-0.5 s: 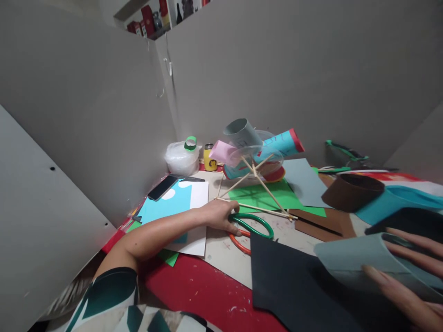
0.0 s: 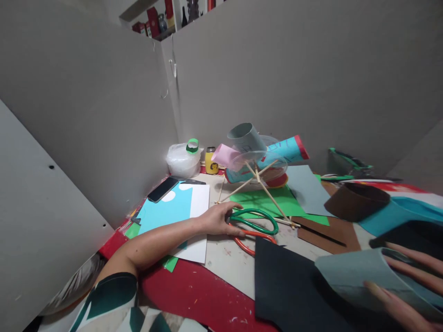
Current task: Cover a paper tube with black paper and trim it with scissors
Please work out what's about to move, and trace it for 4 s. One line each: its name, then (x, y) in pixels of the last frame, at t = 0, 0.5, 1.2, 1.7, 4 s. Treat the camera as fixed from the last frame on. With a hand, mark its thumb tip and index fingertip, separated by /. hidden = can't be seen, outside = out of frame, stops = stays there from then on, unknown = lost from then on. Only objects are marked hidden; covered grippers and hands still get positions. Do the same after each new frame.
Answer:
black paper sheet: (305, 291) (305, 291) (305, 291) outside (158, 135)
grey-blue paper tube: hidden (385, 274) outside outside (419, 277)
scissors with green and orange handles: (249, 229) (247, 218) (256, 219) (248, 222) (248, 222)
left hand: (246, 238)/(242, 210) (245, 225)/(232, 212) (262, 237)/(253, 228) (269, 263)/(261, 244) (149, 155)/(148, 150)

